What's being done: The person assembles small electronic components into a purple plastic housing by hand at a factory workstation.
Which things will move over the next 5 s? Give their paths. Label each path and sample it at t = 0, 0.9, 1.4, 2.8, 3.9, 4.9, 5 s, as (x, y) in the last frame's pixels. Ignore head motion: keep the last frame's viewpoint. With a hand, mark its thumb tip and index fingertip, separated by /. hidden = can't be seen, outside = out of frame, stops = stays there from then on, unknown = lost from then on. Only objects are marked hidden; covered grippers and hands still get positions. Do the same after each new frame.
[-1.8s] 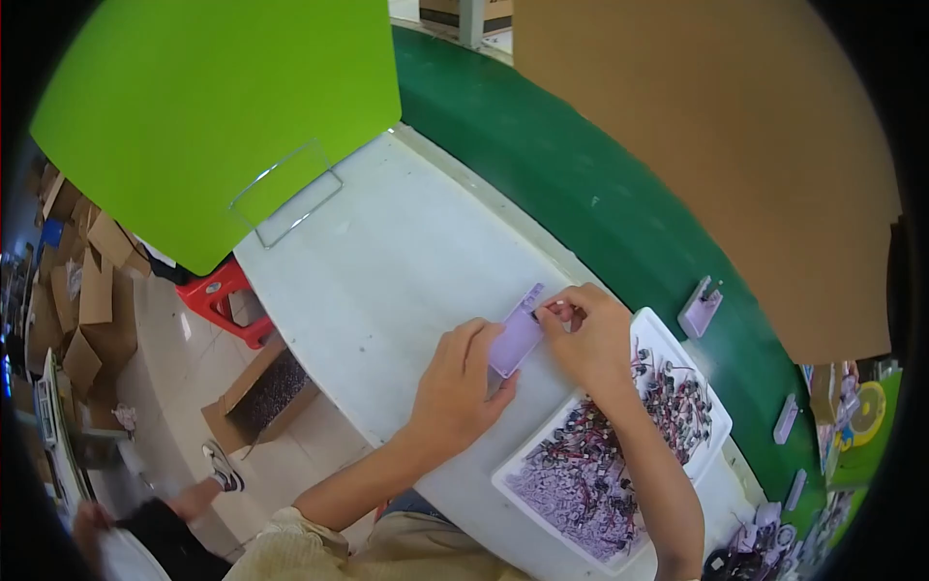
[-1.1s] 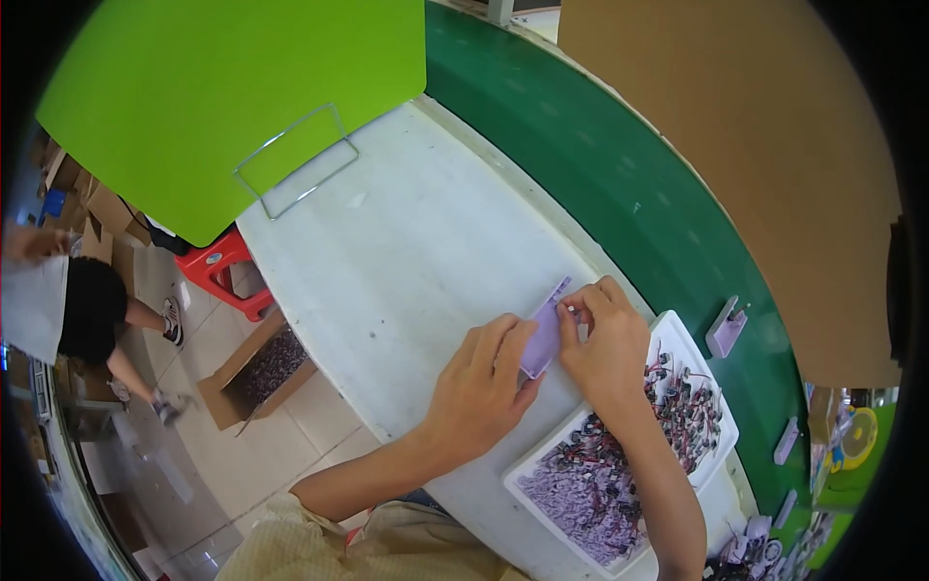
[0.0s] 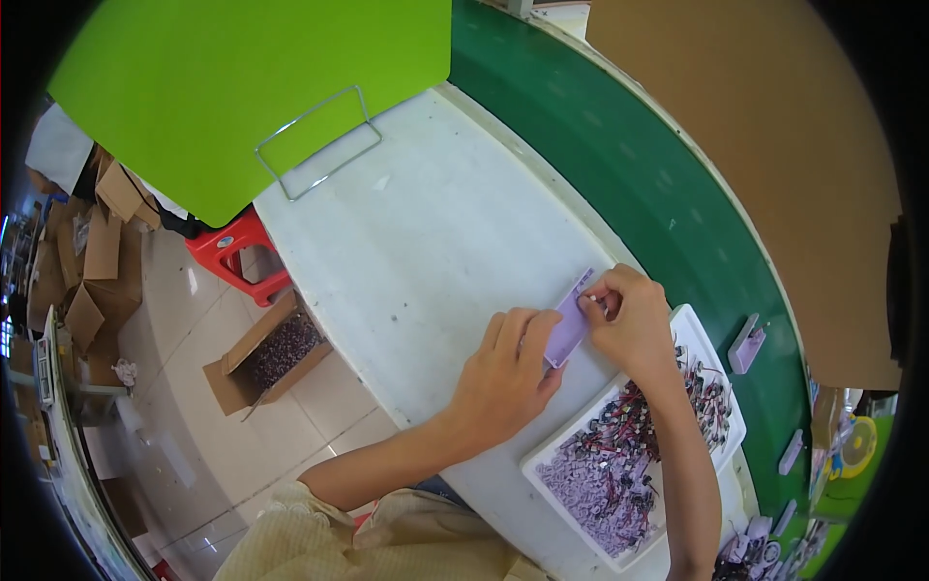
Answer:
purple plastic housing: (569, 321) (773, 326) (766, 314) (780, 375) stops
purple plastic housing: hidden (472, 33) (472, 33) (436, 32) (594, 306) stops
small wired electronic component: (589, 296) hidden hidden hidden (779, 348) stops
small wired electronic component: hidden hidden hidden hidden hidden (685, 476) (681, 417)
left hand: (553, 364)/(557, 316) (619, 296)/(636, 244) (701, 294)/(692, 258) (432, 50)/(432, 47) (639, 407)/(653, 389) (660, 373)/(654, 359) (614, 290)/(626, 260)
right hand: (588, 306)/(597, 301) (701, 465)/(709, 449) (663, 513)/(673, 502) (658, 506)/(661, 502) (694, 475)/(700, 463) (692, 464)/(703, 455) (683, 409)/(685, 400)

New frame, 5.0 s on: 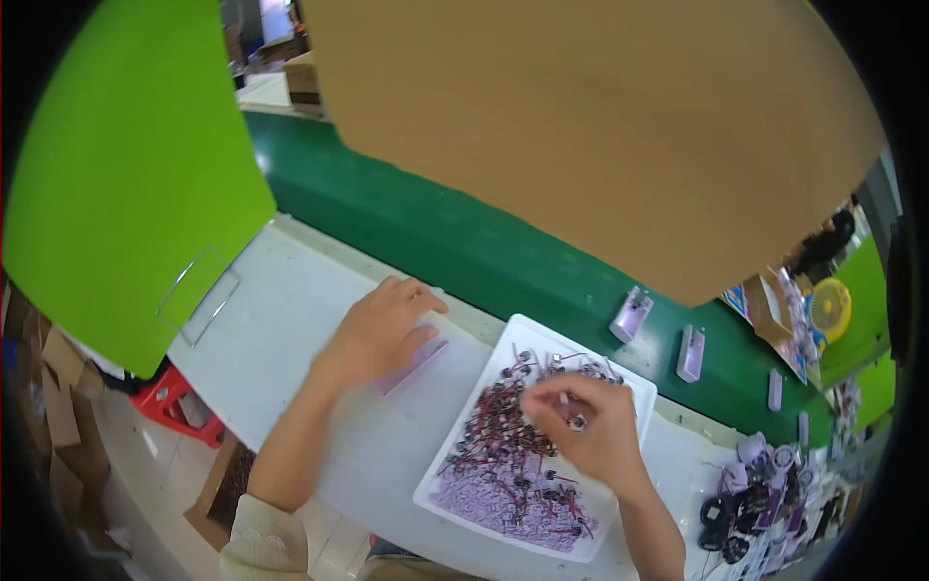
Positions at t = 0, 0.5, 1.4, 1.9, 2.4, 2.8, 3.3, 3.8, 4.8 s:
purple plastic housing: (415, 365) (435, 377) (426, 383) (418, 382) (412, 383) (420, 373) (497, 317) (618, 310) (644, 349)
small wired electronic component: (528, 414) (400, 358) (370, 354) (369, 351) (382, 354) (405, 347) (550, 319) (645, 296) (646, 330)
left hand: (434, 338)/(436, 309) (424, 424)/(456, 328) (419, 418)/(456, 335) (419, 417)/(455, 335) (424, 418)/(465, 326) (427, 416)/(477, 305) (443, 362)/(457, 250) (546, 338)/(571, 276) (438, 289)/(421, 299)
right hand: (526, 407)/(524, 399) (464, 360)/(467, 349) (464, 359)/(464, 351) (463, 356)/(463, 350) (463, 361)/(463, 353) (492, 390)/(489, 369) (614, 449)/(615, 433) (626, 419)/(623, 407) (608, 466)/(604, 461)

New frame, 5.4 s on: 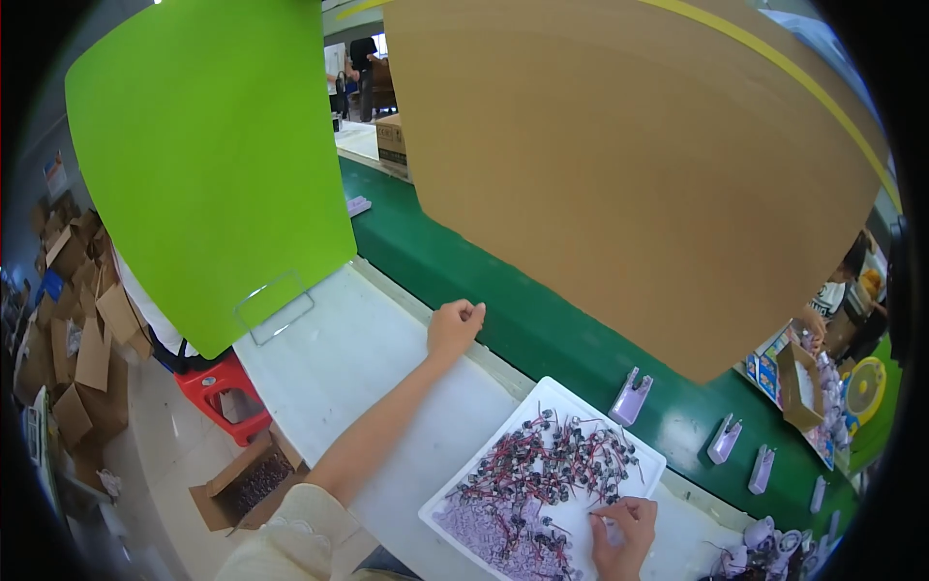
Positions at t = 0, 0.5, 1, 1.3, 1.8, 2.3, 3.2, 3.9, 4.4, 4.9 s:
purple plastic housing: (357, 206) (357, 206) (357, 206) (357, 206) (357, 206) (357, 206) (357, 206) (357, 206) (404, 235) (489, 396)
small wired electronic component: (591, 513) (605, 513) (611, 506) (615, 506) (611, 508) stops
left hand: (483, 308)/(474, 323) (486, 309)/(477, 324) (491, 310)/(480, 324) (491, 309)/(480, 323) (492, 312)/(481, 325) (492, 312)/(482, 326) (492, 313)/(480, 326) (403, 263)/(396, 243) (393, 251)/(393, 245) (471, 427)/(458, 427)
right hand: (603, 520)/(604, 513) (615, 521)/(619, 512) (623, 514)/(627, 509) (625, 514)/(633, 509) (617, 515)/(623, 511) (615, 519)/(621, 515) stops

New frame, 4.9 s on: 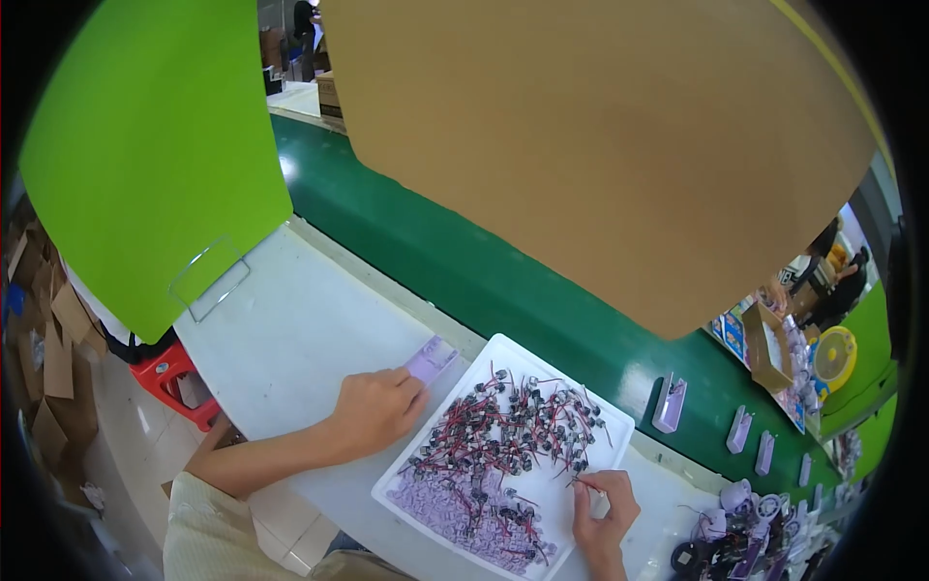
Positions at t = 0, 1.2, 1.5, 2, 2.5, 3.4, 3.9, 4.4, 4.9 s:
purple plastic housing: (427, 363) (412, 368) (407, 368) (405, 367) (380, 347) (503, 301) (400, 348) stops
small wired electronic component: (573, 479) (383, 325) (379, 330) (380, 334) (359, 317) (505, 285) (405, 327) stops
left hand: (422, 393)/(409, 394) (426, 429)/(471, 339) (428, 429)/(470, 342) (431, 430)/(473, 339) (432, 420)/(473, 317) (533, 322)/(533, 246) (474, 293)/(450, 313) (484, 301)/(456, 319) (482, 304)/(457, 318)
right hand: (582, 484)/(586, 479) (465, 372)/(467, 367) (465, 373)/(469, 370) (467, 374)/(470, 371) (467, 380)/(472, 359) (625, 486)/(627, 468) (587, 481)/(596, 463) (597, 467)/(599, 457) (601, 470)/(603, 460)

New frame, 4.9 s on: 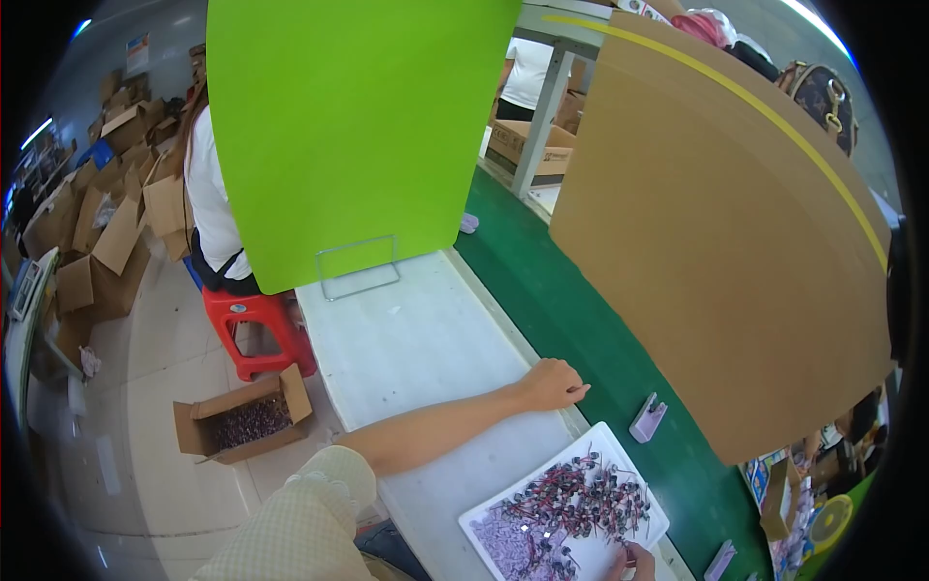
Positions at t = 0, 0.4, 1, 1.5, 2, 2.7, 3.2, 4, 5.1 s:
purple plastic housing: (469, 224) (469, 224) (469, 224) (469, 224) (466, 232) (557, 356) (537, 412) (530, 411) (520, 412)
small wired electronic component: hidden hidden hidden hidden (608, 550) (607, 556) (583, 528) (527, 420) (543, 429)
left hand: (586, 389)/(560, 393) (585, 389)/(559, 393) (585, 391)/(560, 395) (586, 391)/(560, 397) (494, 268)/(488, 253) (517, 385)/(521, 380) (491, 438)/(499, 390) (474, 440)/(546, 394) (488, 447)/(550, 399)
right hand: (625, 554)/(630, 546) (622, 555)/(627, 545) (617, 556)/(621, 548) (621, 558)/(624, 548) (617, 557)/(620, 552) (615, 559)/(620, 554) (596, 529)/(598, 522) (535, 417)/(543, 416) (544, 426)/(546, 422)

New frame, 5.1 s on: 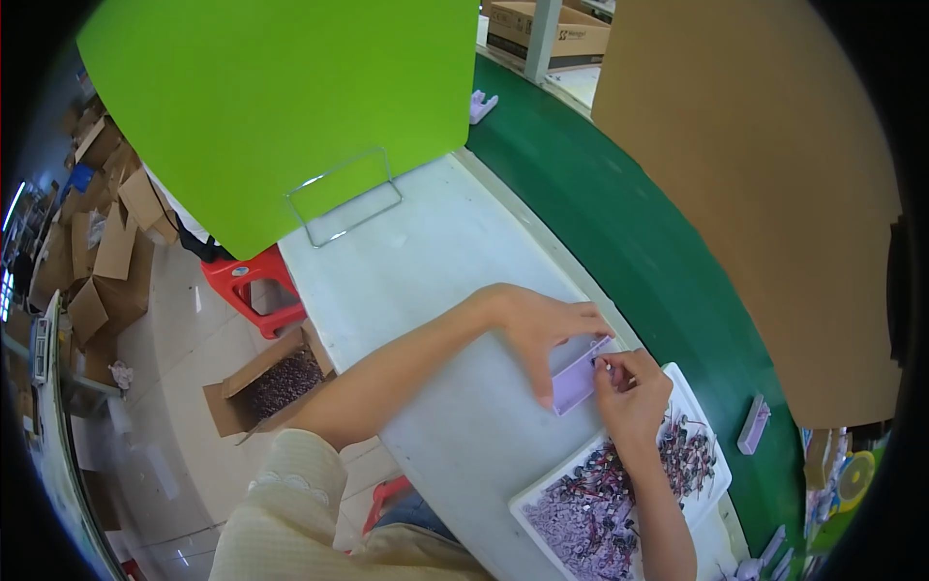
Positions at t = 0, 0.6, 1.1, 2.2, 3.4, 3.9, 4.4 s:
purple plastic housing: (579, 376) (575, 377) (580, 378) (732, 371) stops
purple plastic housing: (480, 106) (480, 106) (480, 106) (480, 106) (588, 390) (566, 379) (573, 390)
small wired electronic component: (595, 362) (590, 362) (594, 364) (736, 356) stops
left hand: (536, 404)/(606, 332) (534, 405)/(609, 329) (533, 401)/(615, 331) (606, 229)/(607, 185) (519, 391)/(549, 381) (563, 345)/(595, 331) (583, 374)/(600, 362)
right hand: (601, 370)/(604, 364) (593, 371)/(597, 368) (593, 372)/(601, 364) (656, 517)/(671, 502) (654, 515)/(662, 502) (661, 526)/(661, 509) (657, 511)/(663, 511)

